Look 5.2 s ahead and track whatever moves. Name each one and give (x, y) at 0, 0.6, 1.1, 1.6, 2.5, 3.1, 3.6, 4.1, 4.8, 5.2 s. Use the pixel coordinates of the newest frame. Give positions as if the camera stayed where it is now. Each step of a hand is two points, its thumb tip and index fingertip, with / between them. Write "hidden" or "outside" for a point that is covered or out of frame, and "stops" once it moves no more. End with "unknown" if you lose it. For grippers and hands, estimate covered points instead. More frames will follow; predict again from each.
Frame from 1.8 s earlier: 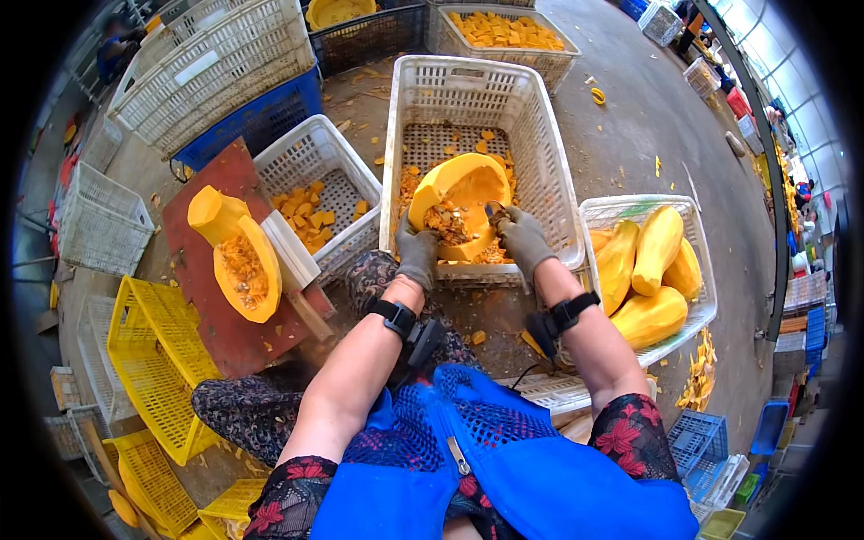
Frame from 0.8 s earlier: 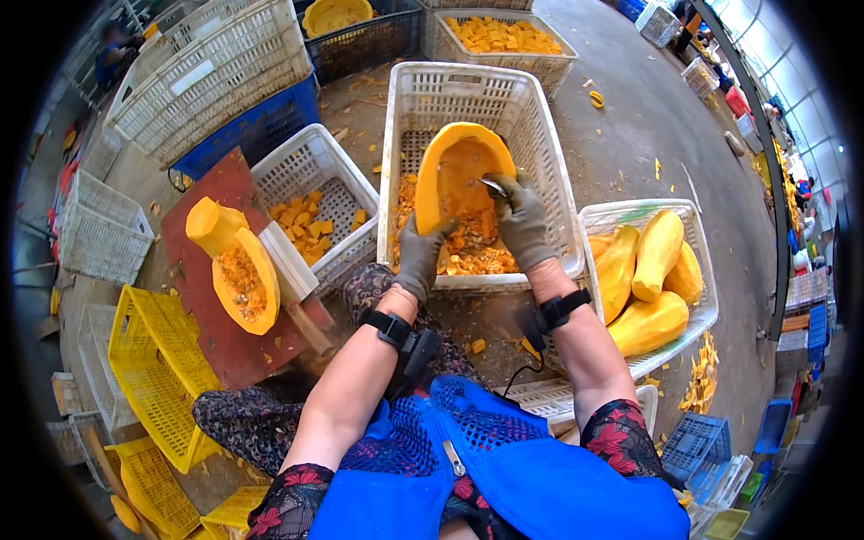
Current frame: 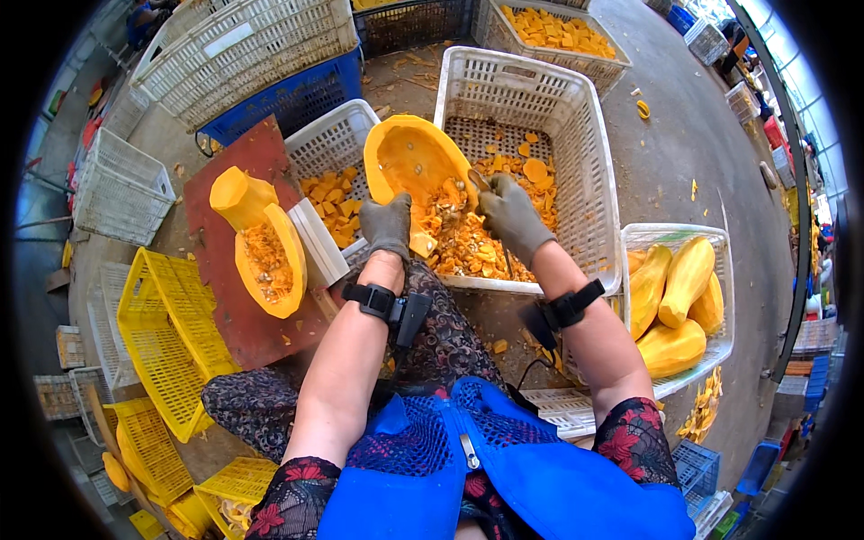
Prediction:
long peeled pumpkin half: (419, 173) (437, 167) (447, 177) (446, 166) (434, 174) (441, 183) (444, 181) (441, 176) (424, 180) (420, 172)
metal scraping spoon: (479, 181) (461, 179) hidden hidden (443, 191) (457, 240) (466, 248) hidden hidden hidden
left hand: (405, 195)/(395, 191) (421, 193)/(404, 185) (424, 194)/(407, 180) (421, 190)/(405, 179) (414, 189)/(404, 182) (414, 190)/(402, 180) (419, 191)/(404, 179) (414, 192)/(398, 179) (396, 188)/(384, 180) (395, 182)/(386, 172)
right hand: (487, 189)/(489, 186) (483, 195)/(486, 187) (476, 244)/(478, 240) (462, 208)/(465, 203) (444, 198)/(447, 188) (456, 250)/(457, 241) (473, 259)/(470, 252) (459, 231)/(461, 222) (454, 242)/(455, 237) (453, 243)/(452, 236)

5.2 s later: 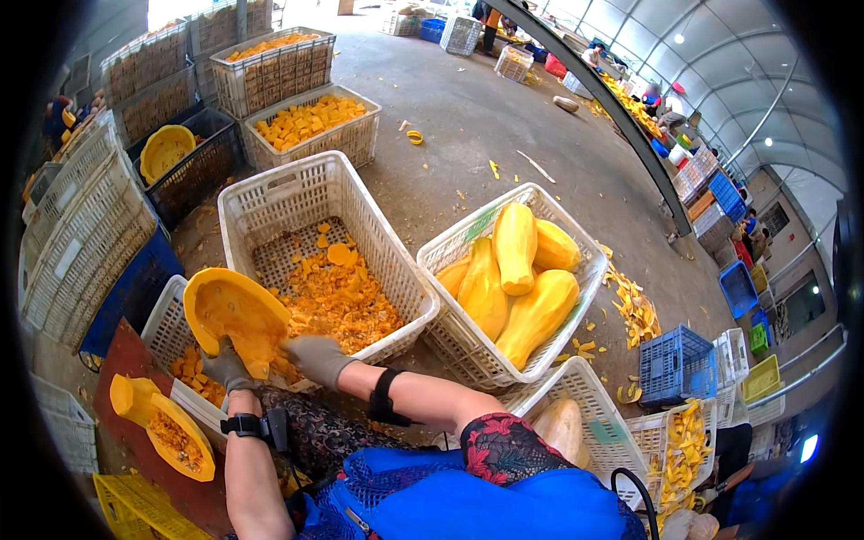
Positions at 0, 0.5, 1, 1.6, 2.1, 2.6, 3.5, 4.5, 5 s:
long peeled pumpkin half: (238, 316) (238, 310) (247, 304) (237, 309) (230, 311) (226, 320) (250, 312) (258, 310) (248, 311)
metal scraping spoon: hidden (324, 314) (281, 313) hidden hidden (322, 328) (233, 306) (273, 325) (277, 340)
left hand: (224, 334)/(215, 330) (227, 329)/(215, 328) (235, 324)/(226, 322) (230, 328)/(222, 325) (222, 333)/(213, 331) (222, 340)/(211, 340) (236, 328)/(226, 326) (242, 326)/(230, 321) (233, 331)/(218, 329)
right hand: (289, 357)/(287, 352) (326, 323)/(324, 317) (288, 327)/(286, 323) (276, 345)/(274, 331) (295, 338)/(285, 336) (322, 330)/(329, 330) (240, 309)/(230, 293) (277, 331)/(274, 317) (287, 347)/(275, 328)

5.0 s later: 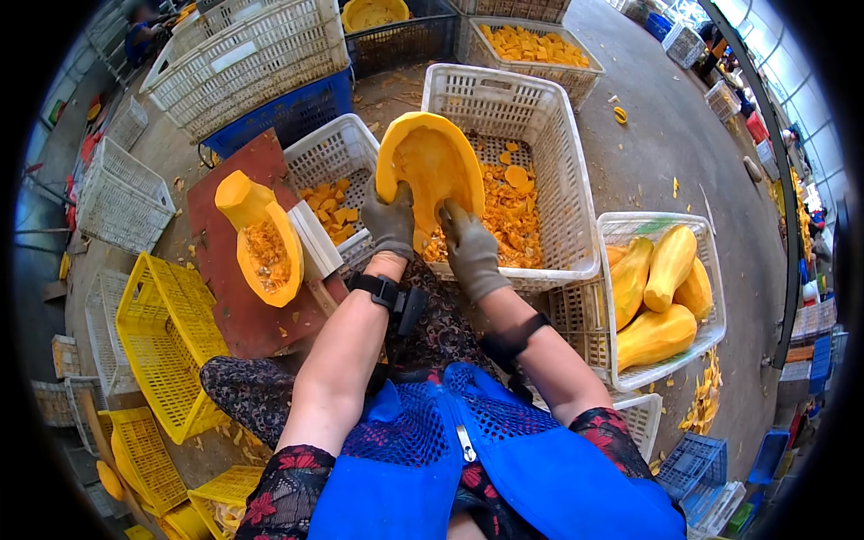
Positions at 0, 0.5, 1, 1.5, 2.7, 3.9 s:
long peeled pumpkin half: (429, 173) (409, 169) (376, 180) (344, 195) (236, 325) (260, 320)
peeled pumpkin half with thick rim: (270, 255) (270, 255) (270, 255) (270, 255) (270, 255) (312, 241)
metal scraping spoon: (444, 213) (463, 231) (450, 184) hidden hidden hidden
left hand: (403, 183)/(387, 173) (385, 181)/(372, 179) (362, 196)/(351, 200) (328, 217)/(320, 208) (214, 349)/(209, 328) (232, 347)/(239, 346)
right hand: (450, 225)/(449, 202) (466, 241)/(464, 223) (441, 195)/(458, 174) (411, 168)/(400, 188) (253, 302)/(252, 284) (326, 237)/(335, 229)

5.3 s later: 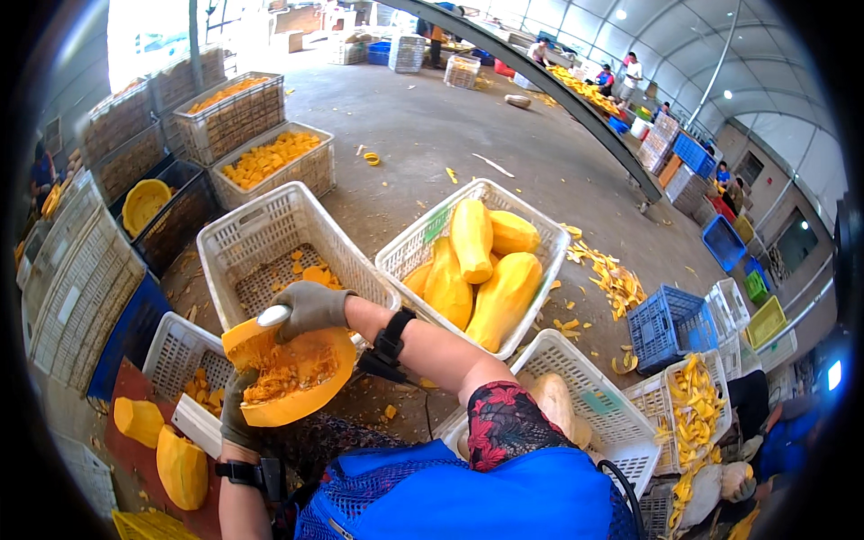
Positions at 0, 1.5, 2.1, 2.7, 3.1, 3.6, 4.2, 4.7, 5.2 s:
peeled pumpkin half with thick rim: (290, 370) (285, 327) (299, 327) (286, 335) stops
metal scraping spoon: (274, 316) (295, 286) (297, 300) (281, 327) (280, 322) (302, 287) (286, 338) (295, 326) (304, 314)
left hand: (250, 373)/(260, 356) (278, 346)/(269, 334) (287, 346)/(280, 336) (275, 353)/(273, 342) (272, 353)/(266, 342) (278, 348)/(267, 339) (271, 347)/(257, 337) (280, 345)/(261, 327) (275, 348)/(259, 335)
right hand: (282, 340)/(273, 318) (303, 294)/(302, 289) (304, 310)/(305, 306) (297, 334)/(295, 329) (298, 326)/(295, 322) (323, 294)/(320, 289) (302, 342)/(301, 339) (319, 327)/(322, 324) (313, 317)/(315, 314)

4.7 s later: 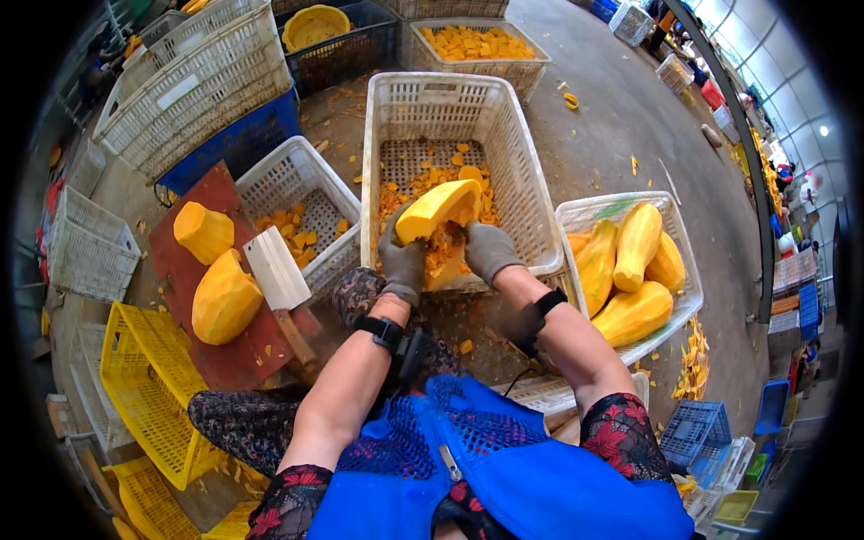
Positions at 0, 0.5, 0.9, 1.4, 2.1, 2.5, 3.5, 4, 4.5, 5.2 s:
metal scraping spoon: (446, 225) (461, 219) (451, 218) (441, 201) (484, 212) (447, 223) (457, 214) (462, 209) (458, 208) (451, 206)
right hand: (468, 240)/(471, 238) (469, 228)/(471, 225) (458, 222)/(460, 219) (448, 213)/(448, 207) (489, 221)/(487, 219) (461, 232)/(462, 229) (464, 246)/(466, 246) (469, 219)/(472, 216) (466, 230)/(468, 227) (461, 220)/(458, 212)

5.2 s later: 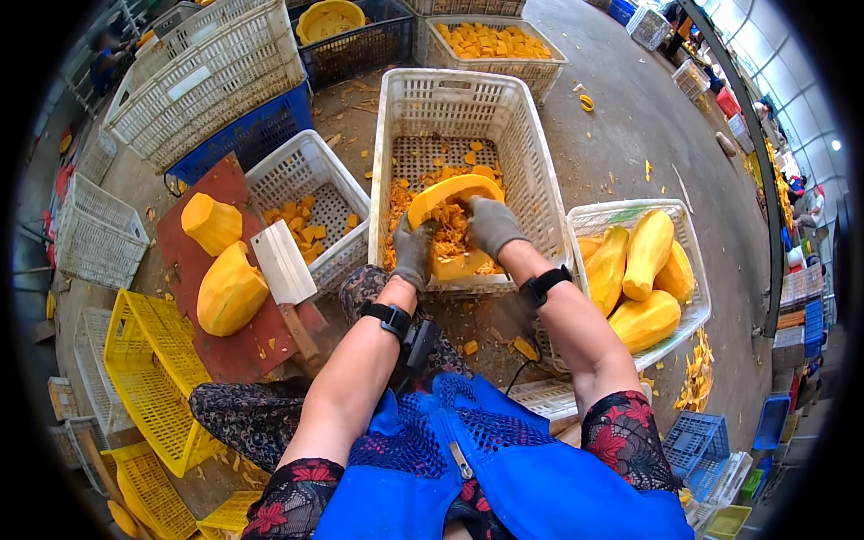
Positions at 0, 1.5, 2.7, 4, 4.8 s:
peeled pumpkin half with thick rim: (455, 223) (453, 199) (425, 198) (413, 193) (419, 190)
metal scraping spoon: (463, 204) (489, 170) (445, 245) (446, 246) (432, 228)
left hand: (431, 223)/(428, 207) (440, 211)/(430, 202) (404, 209)/(386, 200) (392, 198)/(377, 191) (394, 200)/(379, 192)
right hand: (472, 219)/(469, 210) (474, 186)/(482, 170) (451, 259)/(449, 247) (448, 252)/(448, 236) (437, 239)/(439, 225)

